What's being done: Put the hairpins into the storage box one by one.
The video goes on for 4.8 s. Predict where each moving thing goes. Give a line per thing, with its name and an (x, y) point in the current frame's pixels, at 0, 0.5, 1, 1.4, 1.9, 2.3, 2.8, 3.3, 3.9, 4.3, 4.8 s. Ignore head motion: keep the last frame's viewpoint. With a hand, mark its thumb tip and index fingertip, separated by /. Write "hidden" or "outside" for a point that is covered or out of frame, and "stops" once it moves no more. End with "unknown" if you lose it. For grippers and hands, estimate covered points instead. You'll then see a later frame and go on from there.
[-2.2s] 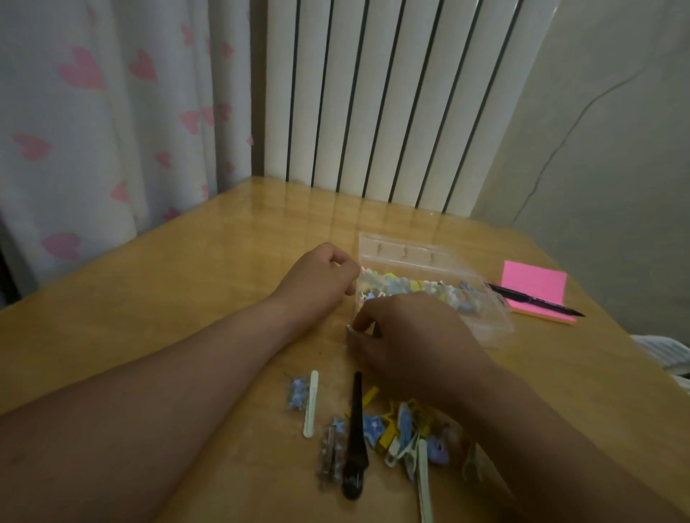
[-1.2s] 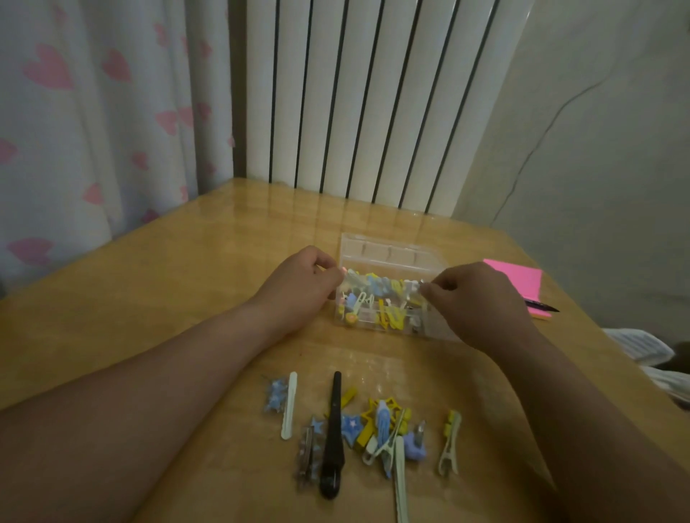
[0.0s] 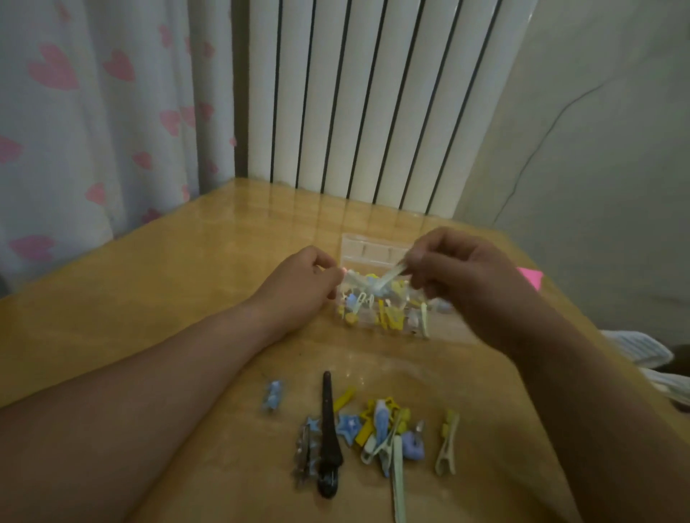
long white hair clip: (390, 276) (424, 315) hidden hidden hidden hidden hidden hidden hidden hidden hidden
small blue decorated hair clip: (274, 396) (274, 396) (274, 396) (274, 396) (313, 330) (429, 302) (425, 312) hidden hidden hidden hidden
slim yellow hair clip: (343, 400) (343, 400) (343, 400) (343, 400) (343, 400) (343, 400) (343, 400) (343, 400) (380, 366) (465, 294) (438, 311)
right hand: (412, 265)/(413, 268) (435, 297)/(437, 300) (423, 289)/(421, 292) (292, 372)/(271, 359) (312, 327)/(306, 330) (434, 287)/(437, 298) (429, 295)/(434, 296) (370, 331)/(369, 329) (388, 350)/(389, 346) (468, 284)/(478, 293) (437, 303)/(445, 310)

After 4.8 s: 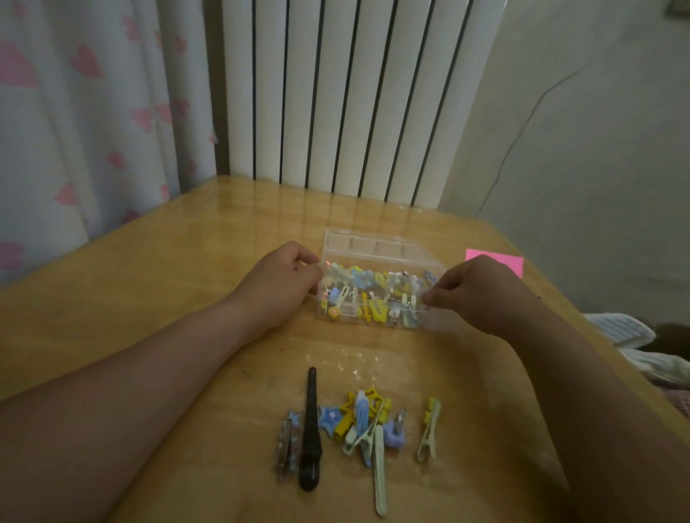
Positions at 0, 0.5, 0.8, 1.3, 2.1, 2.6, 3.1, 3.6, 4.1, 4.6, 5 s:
metal hair clip with small blue stars: (287, 444) (287, 444) (287, 444) (286, 446) (334, 279) (424, 300) (432, 298) hidden hidden hidden hidden
blue snap hair clip: (361, 412) (361, 412) (361, 412) (361, 412) (361, 412) (361, 412) (361, 412) (361, 412) (361, 412) (362, 415) (346, 389)
right hand: (420, 293)/(429, 299) (395, 277)/(399, 283) (310, 356)/(301, 351) (296, 435)/(269, 424) (336, 289)/(336, 281) (427, 290)/(439, 291) (435, 288)/(442, 302) (420, 278)/(423, 287) (357, 355)/(350, 349) (367, 394)/(367, 391) (365, 385)/(363, 383)

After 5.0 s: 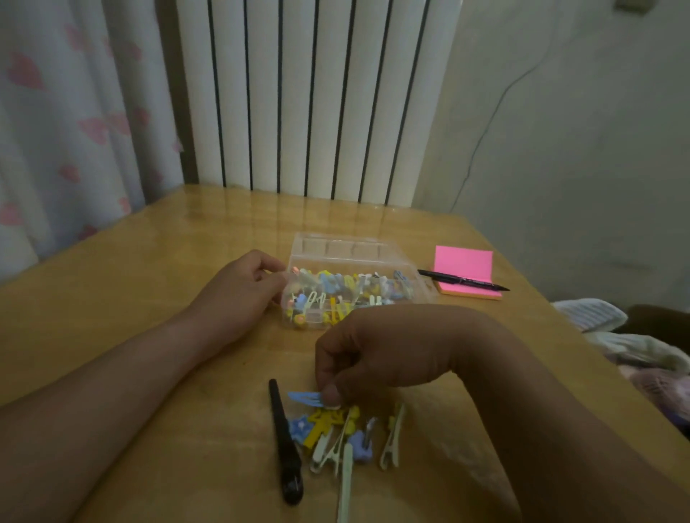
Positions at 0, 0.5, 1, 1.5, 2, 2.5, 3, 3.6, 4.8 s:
blue snap hair clip: (310, 399) (309, 376) (306, 302) (397, 285) hidden hidden hidden hidden hidden
yellow star hair clip with bar: (318, 428) (318, 428) (318, 428) (318, 428) (318, 428) (318, 428) (318, 404) (408, 283) hidden
left hand: (285, 272)/(286, 269) (286, 272)/(288, 273) (292, 268)/(295, 276) (299, 271)/(288, 274) (293, 270)/(285, 270) stops
right hand: (327, 394)/(326, 392) (318, 374)/(329, 361) (321, 306)/(324, 305) (415, 286)/(409, 290) (399, 273)/(396, 279) (321, 426)/(306, 401) (329, 403)/(325, 385) (412, 277)/(414, 281) (333, 414)/(318, 398)

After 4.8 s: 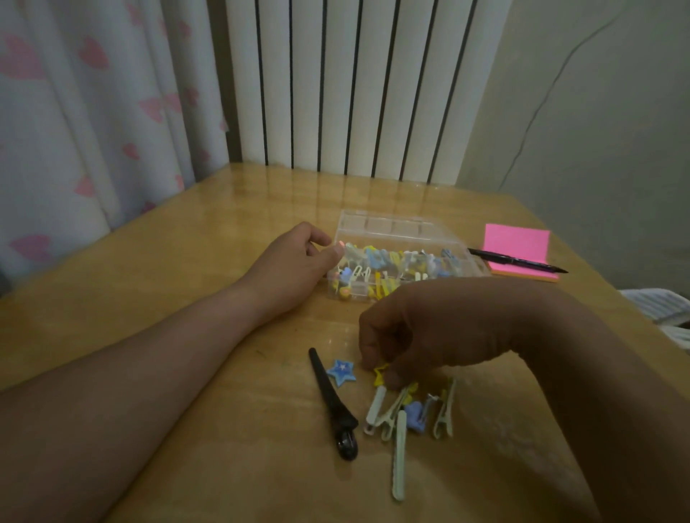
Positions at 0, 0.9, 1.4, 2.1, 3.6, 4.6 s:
yellow open star hair clip: (382, 375) (444, 271) hidden hidden hidden hidden
white alligator hair clip: (375, 409) (375, 409) (375, 409) (375, 409) (375, 409) (358, 377)
right hand: (384, 382)/(369, 365) (443, 264)/(441, 270) (340, 359)/(327, 338) (347, 360)/(333, 350) (427, 279)/(427, 281) (371, 374)/(366, 370)

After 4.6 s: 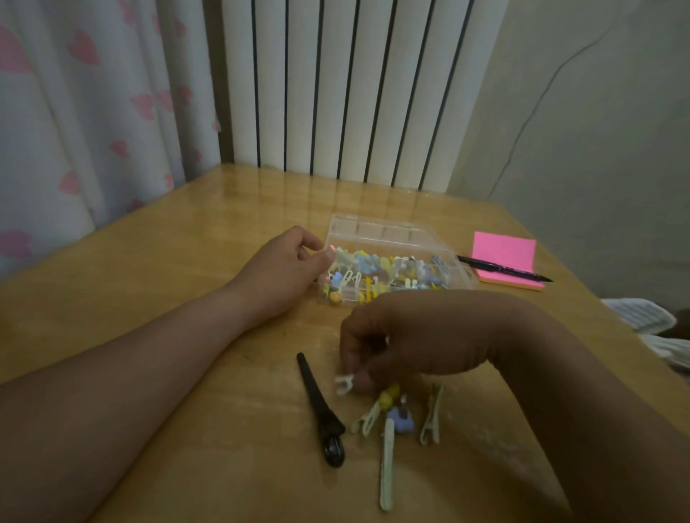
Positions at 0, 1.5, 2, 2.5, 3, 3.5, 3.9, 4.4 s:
pale green clip with yellow ornament: (375, 411) (363, 412) (435, 244) (383, 273) hidden hidden hidden hidden
pale green clip with yellow ornament: (432, 415) (432, 415) (432, 415) (432, 415) (432, 415) (429, 414) (429, 370) (376, 261)
right hand: (360, 380)/(354, 376) (373, 403)/(364, 391) (439, 238)/(437, 249) (386, 267)/(392, 284) (391, 274)/(411, 289) (445, 396)/(417, 399) (442, 368)/(426, 367) (370, 248)/(385, 266)

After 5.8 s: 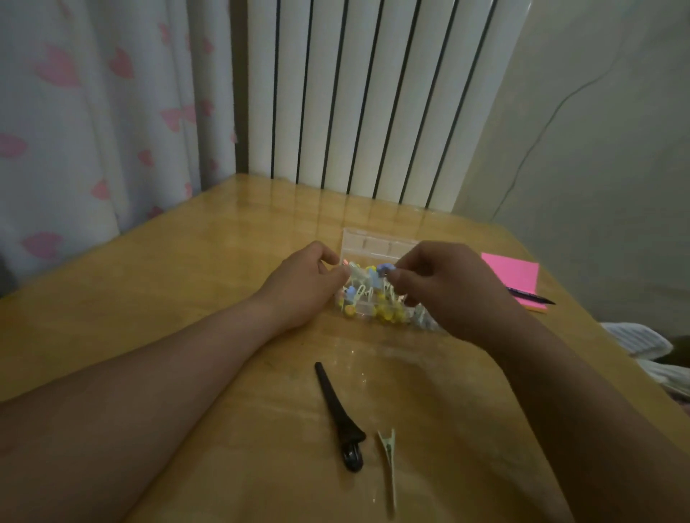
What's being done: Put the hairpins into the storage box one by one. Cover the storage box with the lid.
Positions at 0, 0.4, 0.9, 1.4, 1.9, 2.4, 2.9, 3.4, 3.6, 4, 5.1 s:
lavender ornament hair clip: (386, 271) (356, 288) hidden hidden hidden hidden hidden hidden hidden hidden hidden
long pale green hair clip: (390, 469) (390, 469) (390, 469) (381, 460) (399, 273) (360, 276) hidden hidden hidden hidden hidden
large black hair clip: (341, 419) (341, 419) (341, 419) (341, 419) (341, 419) (341, 419) (341, 422) (450, 253) (432, 260) (427, 295) (429, 307)
left hand: (349, 262)/(339, 262) (348, 262)/(338, 260) (350, 261)/(339, 263) (350, 263)/(339, 263) (349, 259)/(339, 261) (342, 253)/(339, 262) (339, 251)/(339, 259) (341, 255)/(338, 260) (341, 256)/(338, 261) (343, 257)/(340, 262) (355, 236)/(353, 245)
right hand: (390, 270)/(394, 277) (358, 281)/(376, 290) (392, 308)/(393, 318) (403, 443)/(387, 442) (399, 255)/(405, 272) (359, 263)/(373, 285) (313, 417)/(360, 410) (444, 250)/(442, 255) (433, 264)/(425, 256) (428, 299)/(423, 294) (477, 252)/(462, 258)

